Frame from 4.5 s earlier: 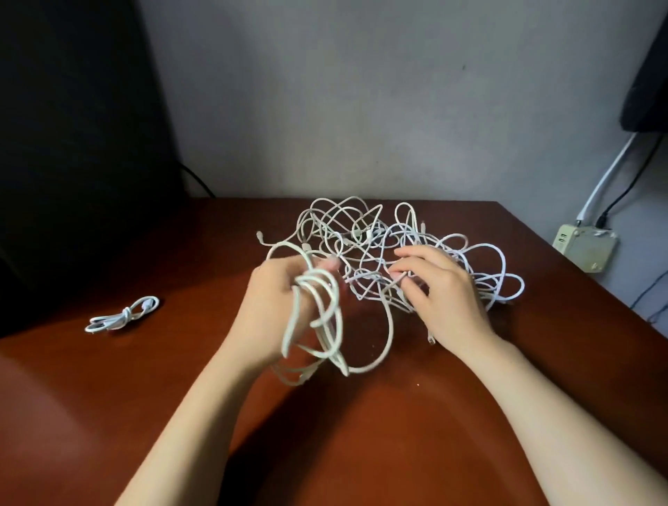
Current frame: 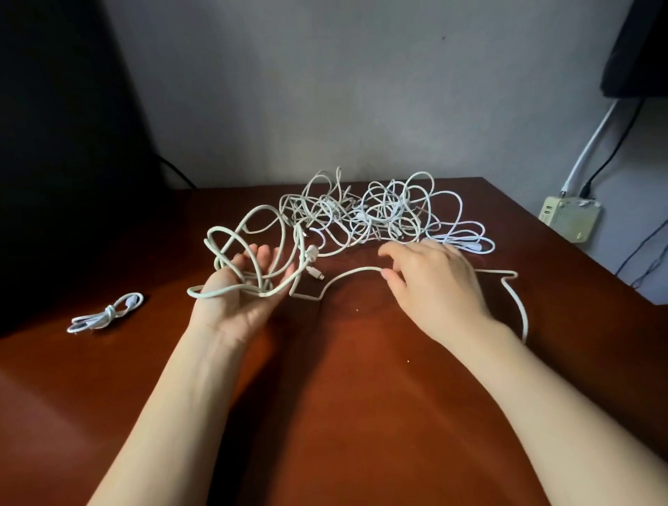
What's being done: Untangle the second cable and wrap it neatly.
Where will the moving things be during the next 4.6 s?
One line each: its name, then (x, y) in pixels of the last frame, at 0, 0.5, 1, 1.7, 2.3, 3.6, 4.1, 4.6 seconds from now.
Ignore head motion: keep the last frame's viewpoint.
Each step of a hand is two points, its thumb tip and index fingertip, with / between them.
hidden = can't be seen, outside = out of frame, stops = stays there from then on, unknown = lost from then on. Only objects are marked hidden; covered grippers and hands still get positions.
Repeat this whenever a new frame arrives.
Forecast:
thick white charging cable: (261, 266) (287, 272) (351, 284) (344, 326) (339, 340) (332, 329) (323, 328) (331, 331)
right hand: (381, 261)/(376, 242) (342, 272)/(337, 256) (410, 215)/(404, 224) (313, 307)/(318, 270) (451, 261)/(437, 237) (359, 257)/(347, 247) (360, 244)/(361, 218) (375, 243)/(360, 251)

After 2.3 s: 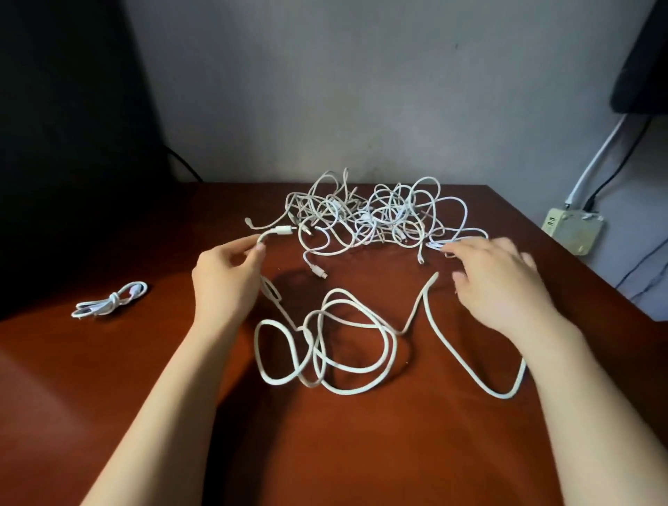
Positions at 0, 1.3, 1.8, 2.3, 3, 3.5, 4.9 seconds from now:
thick white charging cable: (339, 339) (335, 326) (326, 325) (334, 328) (333, 304) (326, 311) (299, 331)
left hand: (260, 239)/(260, 231) (256, 200)/(274, 214) (217, 203)/(234, 203) (284, 201)/(315, 204) (320, 208)/(374, 212) (309, 210)/(352, 210) (255, 192)/(279, 181)
right hand: (454, 266)/(441, 242) (365, 257)/(353, 247) (367, 244)/(369, 219) (382, 244)/(366, 251) (356, 259)/(368, 251) (351, 275)/(352, 315) (344, 303)/(332, 303)

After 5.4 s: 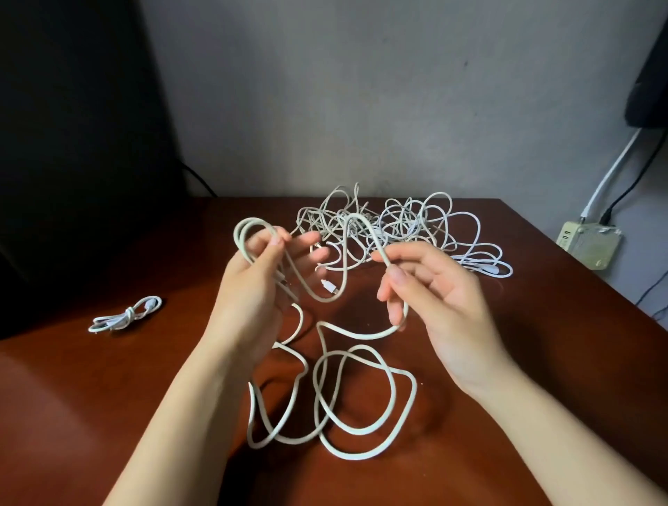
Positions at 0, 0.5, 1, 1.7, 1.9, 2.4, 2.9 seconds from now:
thick white charging cable: (324, 339) (334, 341) (346, 341) (375, 339) (389, 338) (335, 345) (353, 339)
left hand: (284, 234)/(296, 237) (308, 217)/(321, 229) (358, 287)/(354, 247) (387, 282)/(397, 259) (397, 309)/(394, 255) (260, 219)/(287, 231) (349, 257)/(381, 274)
right hand: (387, 272)/(377, 259) (385, 277)/(371, 261) (388, 263)/(379, 241) (395, 254)/(390, 281) (396, 256)/(390, 282) (382, 277)/(374, 254) (401, 250)/(408, 279)

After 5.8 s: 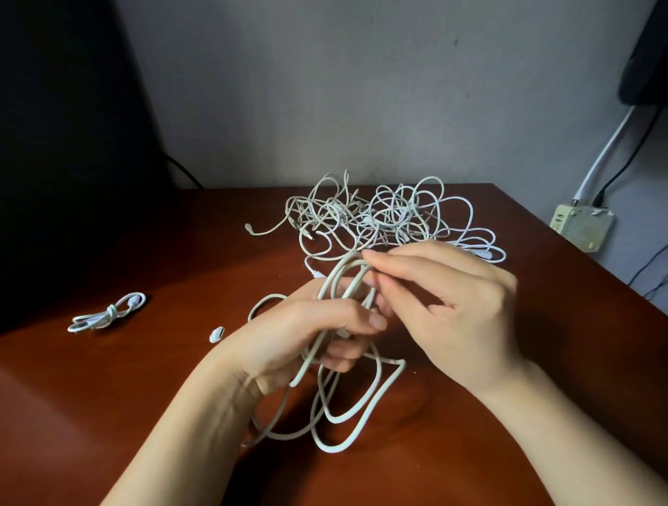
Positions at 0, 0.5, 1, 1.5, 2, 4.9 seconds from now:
thick white charging cable: hidden (334, 334) (358, 335) (387, 281) (382, 289) (408, 237)

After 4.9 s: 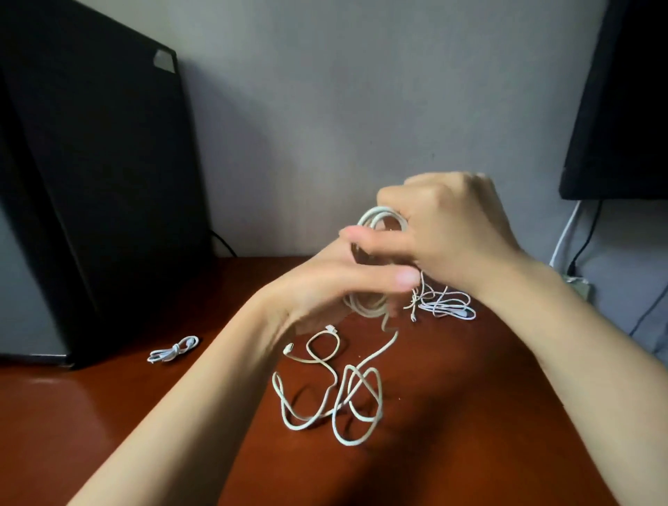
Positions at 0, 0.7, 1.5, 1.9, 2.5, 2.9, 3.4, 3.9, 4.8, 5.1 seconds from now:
thick white charging cable: (367, 292) (312, 299) (335, 325) (328, 322) (326, 313) (343, 315) (345, 324) (356, 331) (333, 322) (304, 315)
left hand: (429, 277)/(417, 258) (319, 247)/(333, 215) (331, 273)/(333, 272) (355, 300)/(320, 254) (344, 310)/(324, 253) (370, 312)/(361, 291) (375, 330)/(371, 316) (382, 321)/(385, 328) (355, 298)/(360, 288) (311, 272)/(311, 275)
right hand: (343, 221)/(402, 228) (367, 341)/(355, 350) (374, 266)/(370, 288) (355, 276)/(350, 294) (334, 312)/(337, 300) (368, 280)/(368, 278) (365, 283)/(360, 283) (357, 284)/(374, 279) (352, 287)/(349, 295) (308, 370)/(315, 361)

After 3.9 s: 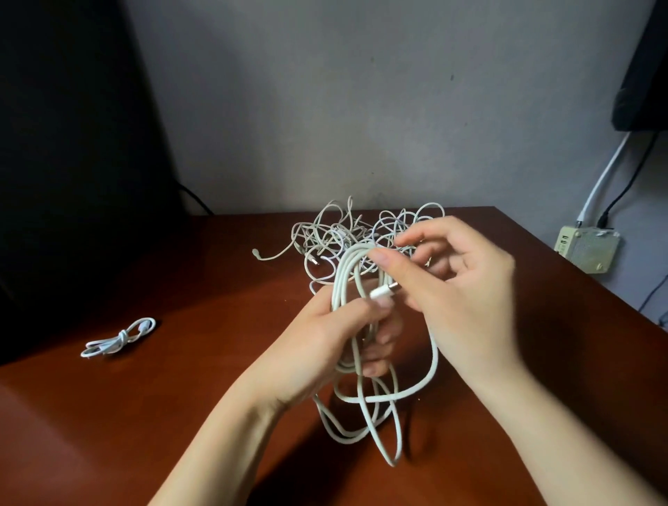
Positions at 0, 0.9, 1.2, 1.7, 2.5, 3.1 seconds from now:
thick white charging cable: (363, 323) (328, 305) (286, 296) (284, 287) (294, 283) (240, 268)
left hand: (404, 306)/(412, 321) (360, 269)/(366, 255) (294, 233)/(294, 237) (222, 230)/(226, 244) (232, 239)/(229, 249) (251, 239)/(251, 247)
right hand: (365, 250)/(390, 242) (355, 253)/(349, 263) (293, 373)/(304, 357) (384, 253)/(369, 297) (438, 281)/(432, 278) (359, 332)/(346, 261)

